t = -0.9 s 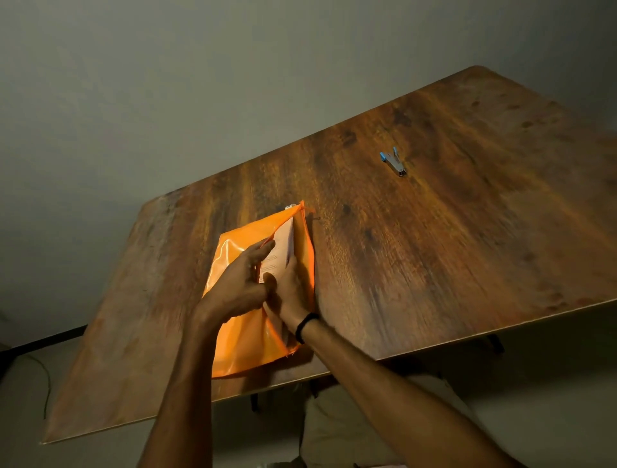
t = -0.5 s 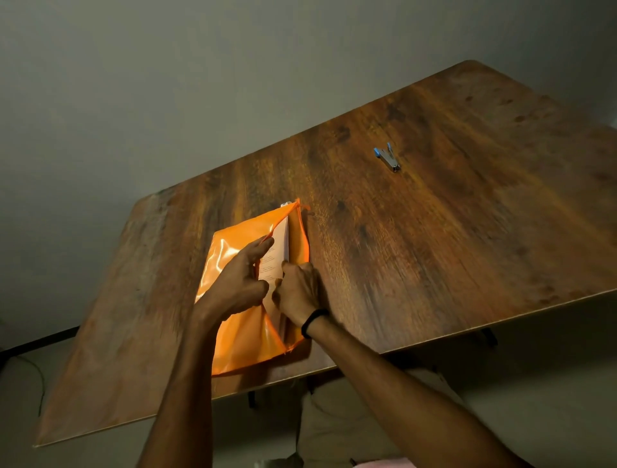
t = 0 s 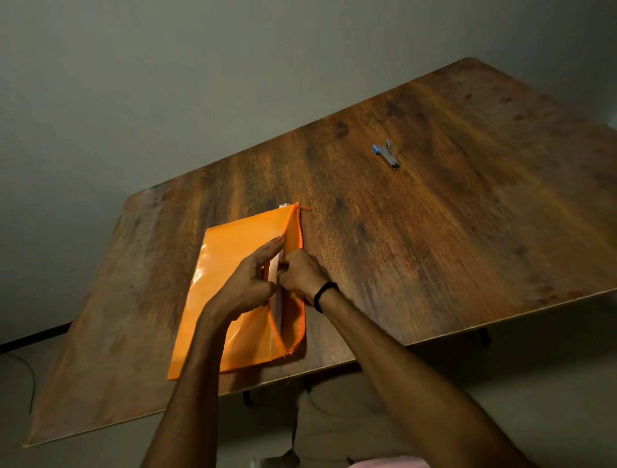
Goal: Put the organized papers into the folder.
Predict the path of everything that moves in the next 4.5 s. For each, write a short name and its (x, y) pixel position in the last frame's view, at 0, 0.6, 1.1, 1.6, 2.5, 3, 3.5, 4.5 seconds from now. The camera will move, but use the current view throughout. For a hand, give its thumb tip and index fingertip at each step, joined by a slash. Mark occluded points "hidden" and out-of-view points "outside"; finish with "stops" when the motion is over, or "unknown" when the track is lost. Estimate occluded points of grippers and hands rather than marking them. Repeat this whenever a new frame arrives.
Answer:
orange zip folder: (239, 290) (244, 289) (258, 269) (257, 266) (256, 262) (263, 251) stops
grey and blue stapler: (388, 156) (388, 156) (388, 156) (388, 156) (388, 156) (388, 156) (377, 178) (359, 204)
left hand: (270, 291)/(284, 238) (276, 216)/(282, 202) (297, 204)/(294, 185) (296, 201)/(293, 183) (302, 215)/(293, 202) (303, 214)/(294, 202) (319, 203)/(311, 191) (297, 227)/(275, 221)
right hand: (282, 270)/(278, 275) (303, 204)/(306, 207) (306, 186)/(307, 187) (316, 226)/(313, 226) (348, 285)/(339, 285) (355, 197)/(358, 196) (373, 182)/(384, 173) (343, 201)/(367, 194)

